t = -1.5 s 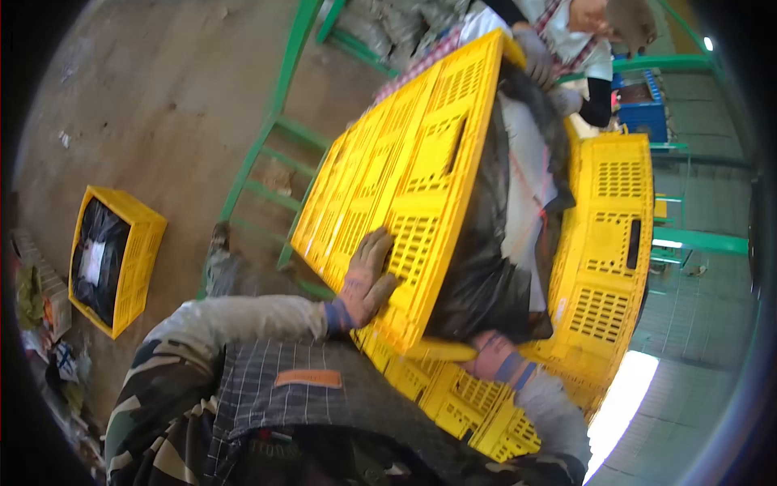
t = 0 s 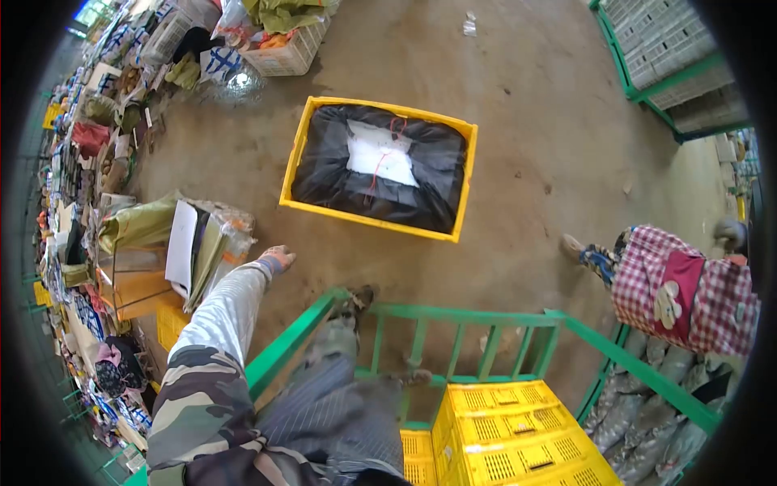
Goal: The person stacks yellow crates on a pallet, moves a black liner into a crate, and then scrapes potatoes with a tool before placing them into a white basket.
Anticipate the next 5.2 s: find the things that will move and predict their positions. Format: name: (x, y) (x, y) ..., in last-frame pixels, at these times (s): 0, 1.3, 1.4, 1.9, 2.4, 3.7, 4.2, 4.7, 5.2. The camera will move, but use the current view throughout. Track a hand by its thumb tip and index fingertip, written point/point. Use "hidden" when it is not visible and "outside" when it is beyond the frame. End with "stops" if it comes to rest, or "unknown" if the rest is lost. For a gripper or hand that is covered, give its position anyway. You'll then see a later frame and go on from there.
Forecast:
yellow crate with black liner: (380, 166) (376, 210) (393, 221) (511, 306) (503, 285) hidden hidden hidden hidden
left hand: (294, 253)/(286, 251) (292, 240)/(293, 247) (306, 258)/(304, 263) (396, 374)/(392, 381) (392, 386)/(382, 392) unknown
right hand: (466, 476)/(483, 471) outside outside (405, 432)/(416, 427) (415, 435)/(413, 433) unknown

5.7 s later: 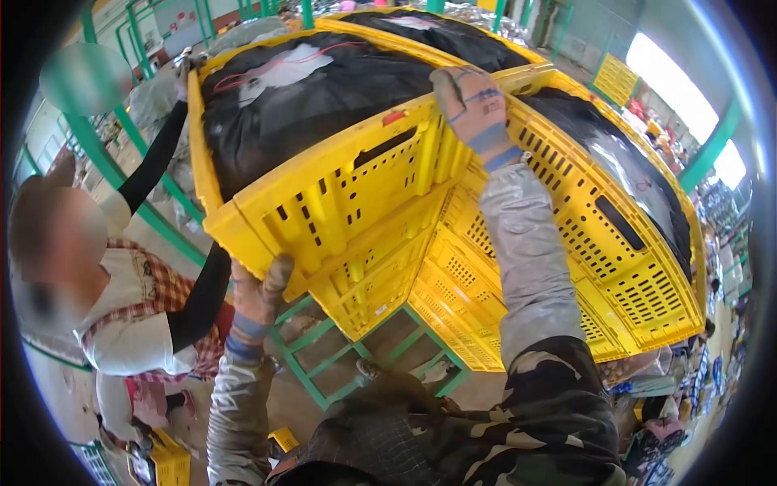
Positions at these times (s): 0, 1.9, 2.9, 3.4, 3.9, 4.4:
yellow crate with black liner: (334, 146) (283, 133) (309, 123) (312, 121) (327, 119) (328, 122)

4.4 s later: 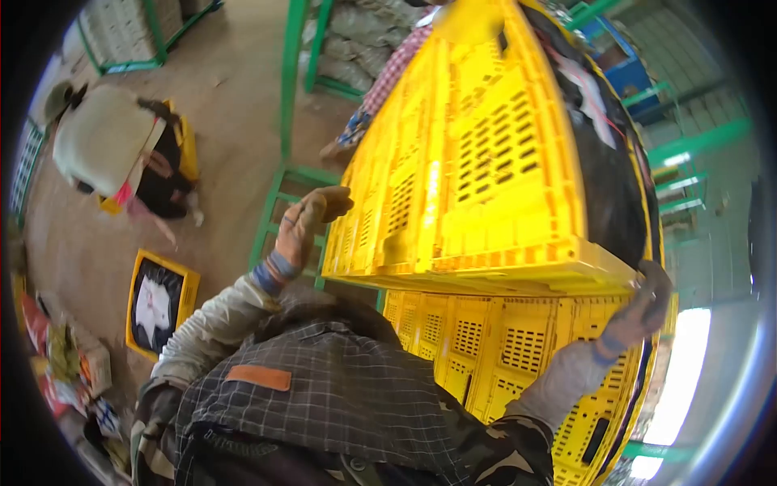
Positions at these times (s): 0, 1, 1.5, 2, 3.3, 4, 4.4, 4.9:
yellow crate with black liner: (540, 158) (453, 74) stops
yellow crate with black liner: (160, 306) (160, 306) (160, 306) (160, 306) (175, 298) (188, 302) stops
yellow crate with black liner: (180, 140) (146, 211) (221, 202) (270, 218) (296, 215) stops
left hand: (323, 203)/(345, 198) (182, 324)/(184, 326) (193, 263)/(198, 265) (248, 283)/(253, 281) (199, 337)/(192, 335) (180, 355)/(184, 356) (184, 353)/(186, 354) (190, 353)/(192, 354)
right hand: (650, 285)/(648, 266) (172, 253)/(165, 231) (261, 212)/(257, 197) (290, 284)/(292, 279) (196, 288)/(195, 287) (228, 278)/(225, 274) (253, 263)/(259, 252) (252, 261)/(261, 253)

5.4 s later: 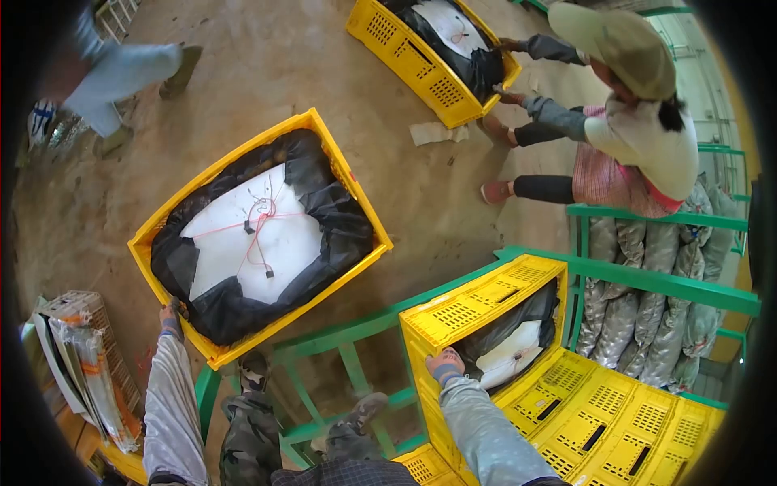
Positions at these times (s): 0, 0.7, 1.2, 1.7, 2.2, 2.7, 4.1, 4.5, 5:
yellow crate with black liner: (260, 237) (260, 238) (260, 237) (258, 242) (258, 242) (258, 242) (258, 242) (266, 241) (294, 231)
yellow crate with black liner: (435, 51) (435, 51) (435, 51) (565, 259) (528, 343) (515, 348) (530, 353) stops
left hand: (176, 296)/(175, 299) (176, 296)/(173, 300) (205, 335)/(206, 333) (318, 381)/(316, 371) (211, 353)/(209, 350) (204, 306)/(192, 297) (161, 303)/(152, 308) (174, 293)/(175, 302) (188, 333)/(189, 348)
right hand: (427, 356)/(442, 355) (428, 356)/(440, 354) (412, 391)/(421, 386) (593, 404)/(636, 364) (474, 439)/(502, 425) (484, 420)/(498, 411) (483, 420)/(509, 408) (483, 420)/(510, 409) (492, 424)/(506, 412)

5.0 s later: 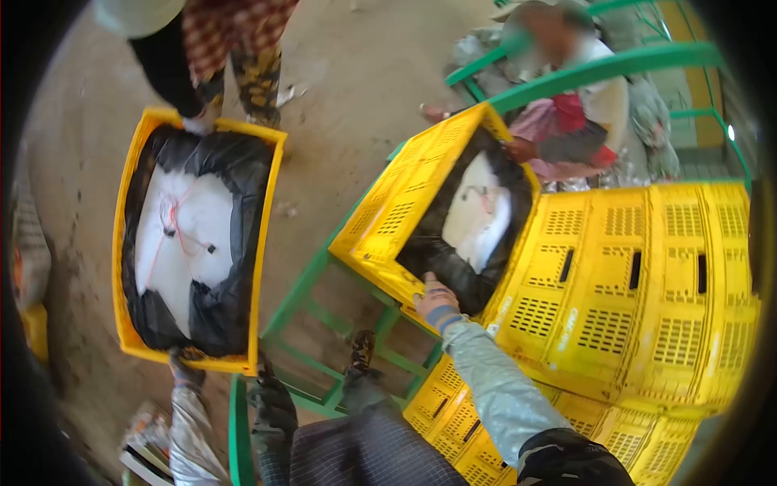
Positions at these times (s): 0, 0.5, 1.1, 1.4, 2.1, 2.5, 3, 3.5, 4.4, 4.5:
yellow crate with black liner: (197, 241) (281, 324) (559, 238) (552, 225) (525, 243) (529, 250) (542, 252) (544, 248) (479, 407) (479, 407)
left hand: (177, 345)/(182, 355) outside (488, 346)/(490, 360) (506, 313)/(507, 318) (524, 308)/(488, 321) (518, 320)/(489, 326) (520, 321)/(492, 323) (518, 324)/(489, 325) outside unknown
right hand: (417, 295)/(429, 279) outside/(370, 474) (545, 390)/(543, 383) (533, 368)/(544, 347) (519, 336)/(522, 323) (520, 347)/(518, 331) (521, 346)/(516, 329) (517, 340)/(511, 323) (407, 477)/(390, 466) outside

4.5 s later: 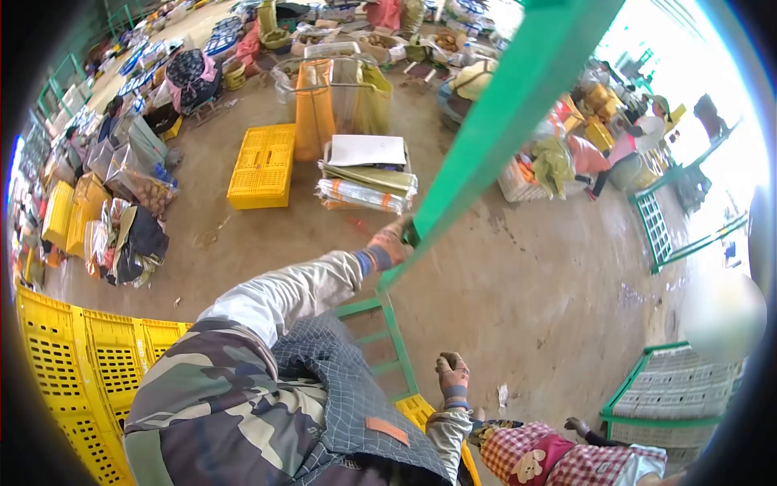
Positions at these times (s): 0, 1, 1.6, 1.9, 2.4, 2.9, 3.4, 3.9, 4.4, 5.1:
left hand: (409, 247)/(413, 221) (231, 189)/(231, 192) (204, 186)/(205, 188) (177, 173)/(178, 179) (168, 169)/(168, 176) (182, 112)/(180, 117) (217, 61)/(217, 66) (237, 53)/(237, 58) (262, 35)/(261, 40) (266, 30)/(267, 33)
right hand: (443, 358)/(445, 354) (326, 171)/(324, 177) (260, 155)/(264, 162) (227, 174)/(236, 174) (201, 149)/(206, 152) (211, 108)/(215, 113) (232, 85)/(236, 90) (259, 62)/(263, 68) (282, 57)/(282, 62) (288, 34)/(288, 36)

